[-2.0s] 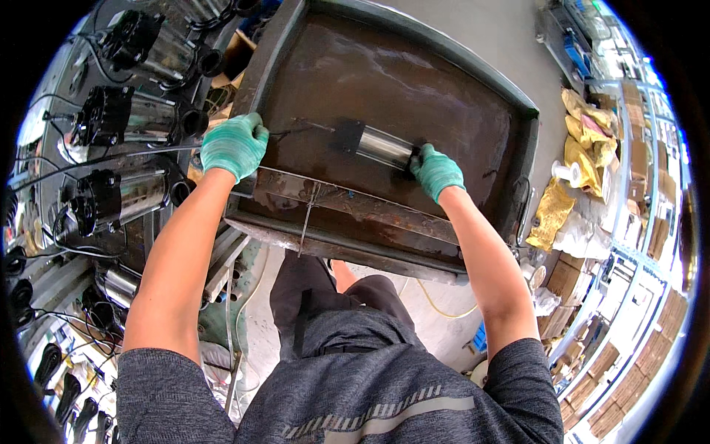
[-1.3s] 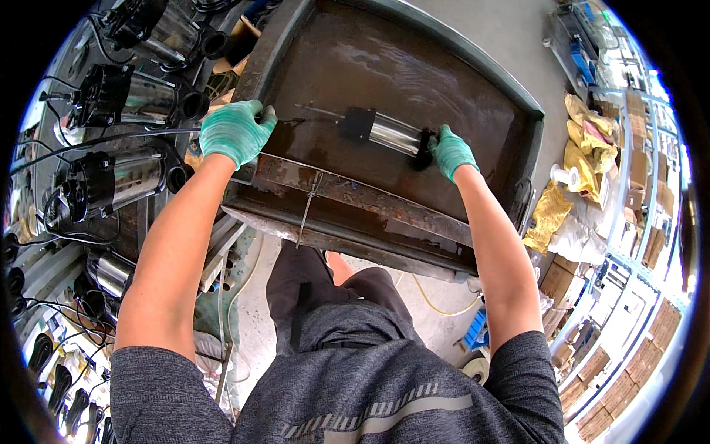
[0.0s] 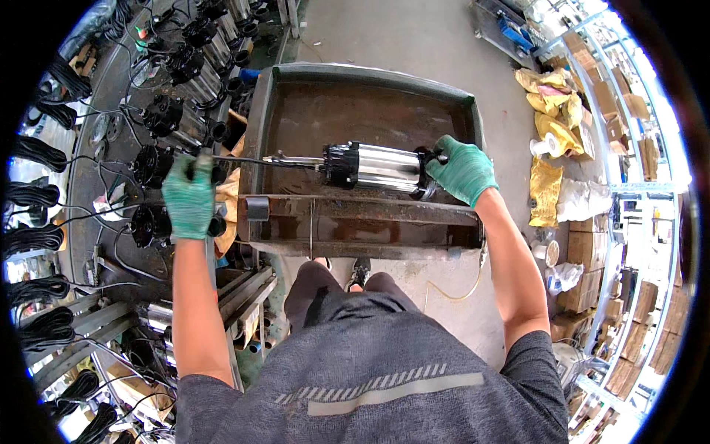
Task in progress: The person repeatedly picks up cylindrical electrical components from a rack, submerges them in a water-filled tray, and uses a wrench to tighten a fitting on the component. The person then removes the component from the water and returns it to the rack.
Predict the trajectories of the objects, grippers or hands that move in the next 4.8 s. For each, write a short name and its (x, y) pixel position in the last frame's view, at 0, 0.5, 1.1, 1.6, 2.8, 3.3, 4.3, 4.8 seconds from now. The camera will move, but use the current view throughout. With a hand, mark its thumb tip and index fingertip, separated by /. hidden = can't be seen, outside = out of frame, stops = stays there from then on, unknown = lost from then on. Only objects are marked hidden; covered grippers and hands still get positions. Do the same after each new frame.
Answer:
steel and black submersible pump: (377, 168) (343, 234) (381, 232) (377, 230) (392, 230) (396, 230) stops
open-end wrench: hidden hidden hidden hidden (399, 247) (372, 260) (382, 255) (409, 254)
metal tube fitting with brass valve: (293, 160) (298, 262) (448, 234) stops
left hand: (208, 154)/(203, 169) (119, 232)/(120, 228) (168, 253)/(178, 251) (222, 303)/(213, 299) (400, 263)/(386, 196) (381, 209)/(396, 206) (398, 225)/(399, 210) (375, 198)/(401, 204)
right hand: (432, 166)/(440, 153) (389, 218)/(392, 209) (435, 210)/(433, 202) (480, 193)/(480, 194) (417, 266)/(414, 283) (363, 285)/(347, 307) (379, 276)/(369, 299) (425, 269)/(425, 299)

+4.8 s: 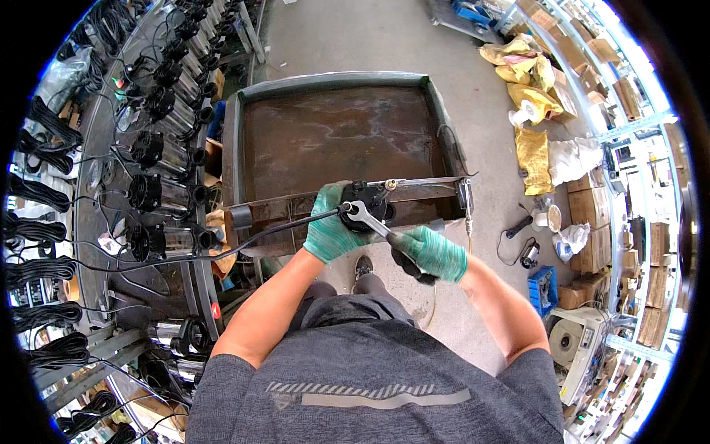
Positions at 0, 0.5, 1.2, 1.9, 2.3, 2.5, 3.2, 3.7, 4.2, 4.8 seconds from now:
steel and black submersible pump: (366, 206) (364, 206) (360, 211) (363, 209) (323, 219) (315, 213) (340, 162) (336, 173) stops
open-end wrench: (374, 224) (364, 221) (480, 149) hidden hidden hidden hidden hidden hidden hidden
metal tube fitting with brass valve: (390, 185) (390, 185) (390, 185) (390, 185) (262, 201) (223, 203) (255, 161) (259, 168) (261, 166) (262, 162)
left hand: (336, 182)/(363, 182) (367, 212)/(362, 187) (368, 241)/(332, 178) (283, 247)/(268, 233) (220, 242)/(222, 246) (207, 239)/(212, 242) (262, 180)/(257, 183) stops
right hand: (392, 235)/(402, 267) (378, 233)/(388, 263) (481, 166)/(480, 163) (439, 183)/(437, 178) (377, 213)/(372, 200) (373, 192)/(363, 183) (384, 144)/(388, 140) (388, 163)/(396, 156) stops

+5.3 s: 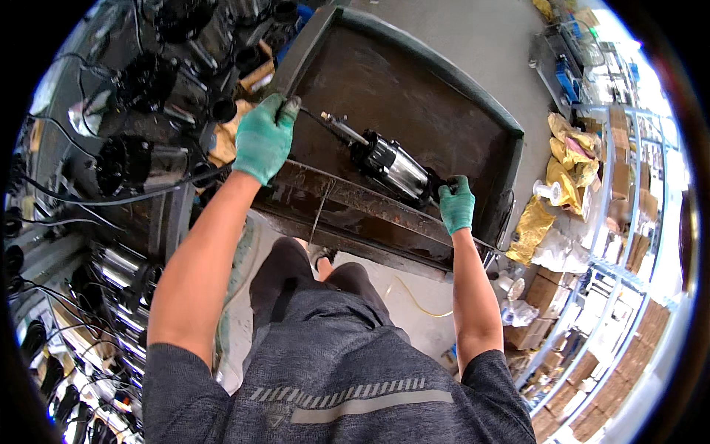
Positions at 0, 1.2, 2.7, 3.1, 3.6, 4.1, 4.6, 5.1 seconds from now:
steel and black submersible pump: (394, 169) (415, 184) (355, 218) (356, 221) (350, 212) (353, 219) (352, 219) (358, 224)
metal tube fitting with brass valve: (345, 129) (300, 125) (280, 188) (285, 193) (280, 191) (277, 187) (277, 188) (282, 192)
right hand: (444, 187)/(450, 182) (450, 173)/(453, 156) (399, 238)/(406, 229) (399, 240)/(405, 229) unknown

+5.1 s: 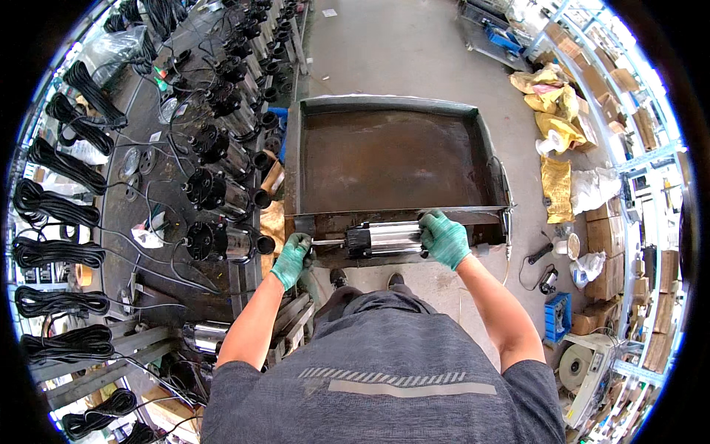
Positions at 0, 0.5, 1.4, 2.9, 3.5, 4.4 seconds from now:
metal tube fitting with brass valve: (325, 242) (311, 231) (302, 223) stops
metal T-handle socket tool: hidden hidden (431, 238) (433, 239) (430, 237) (445, 227)
left hand: (308, 238)/(311, 239) (291, 227)/(296, 243) (360, 263)/(353, 222) (363, 256)/(354, 220) (362, 255)/(354, 219) (337, 234)/(326, 222)
right hand: (423, 232)/(423, 224) (425, 230)/(424, 225) (437, 241)/(438, 243) (440, 231)/(439, 240) (440, 247)/(429, 242) (457, 232)/(454, 224)

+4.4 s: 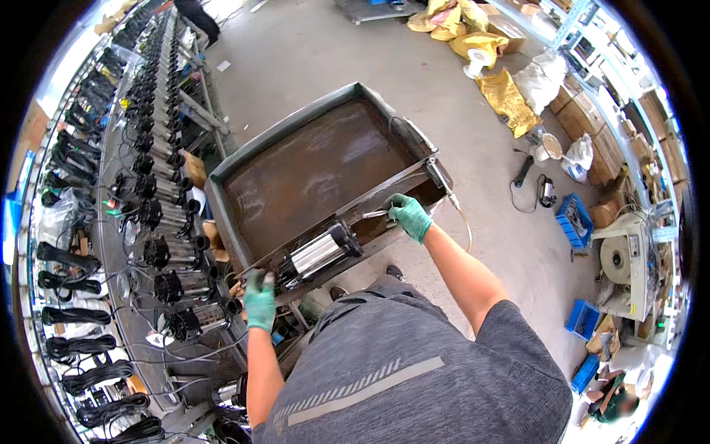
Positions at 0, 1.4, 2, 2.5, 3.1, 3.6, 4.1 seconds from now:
steel and black submersible pump: (318, 255) (374, 218) (297, 282) (223, 363) stops
steel and black submersible pump: (197, 321) (197, 321) (197, 321) (197, 321) (197, 321) (197, 324) (284, 272)
left hand: (272, 275)/(264, 269) (301, 267)/(297, 257) (223, 345)/(219, 340) (175, 388)/(172, 388) (190, 346)/(193, 341) (174, 324)/(191, 314) (200, 301)/(225, 302)
right hand: (390, 212)/(383, 206) (401, 203)/(405, 197) (335, 247)/(320, 249) (232, 351)/(235, 350) (280, 303)/(279, 299) (328, 256)/(326, 256) (333, 252)/(323, 239)

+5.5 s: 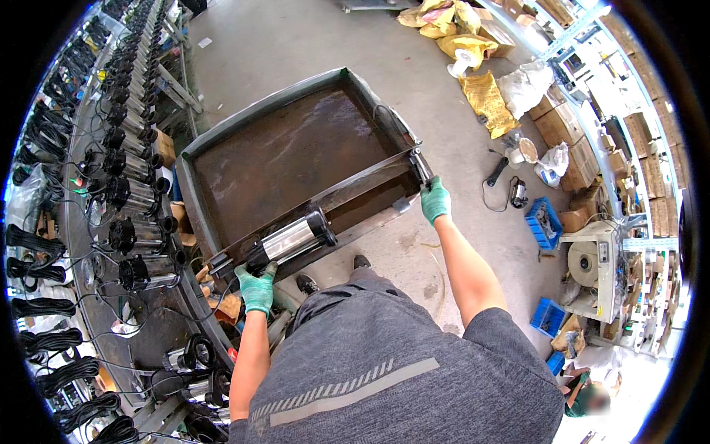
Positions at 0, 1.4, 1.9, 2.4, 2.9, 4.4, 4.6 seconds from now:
right hand: (422, 186)/(429, 180) (350, 209)/(348, 217) (354, 199)/(352, 209) (347, 195)/(357, 215) (356, 207)/(357, 217) (362, 221)/(351, 205) (353, 217)/(350, 207)

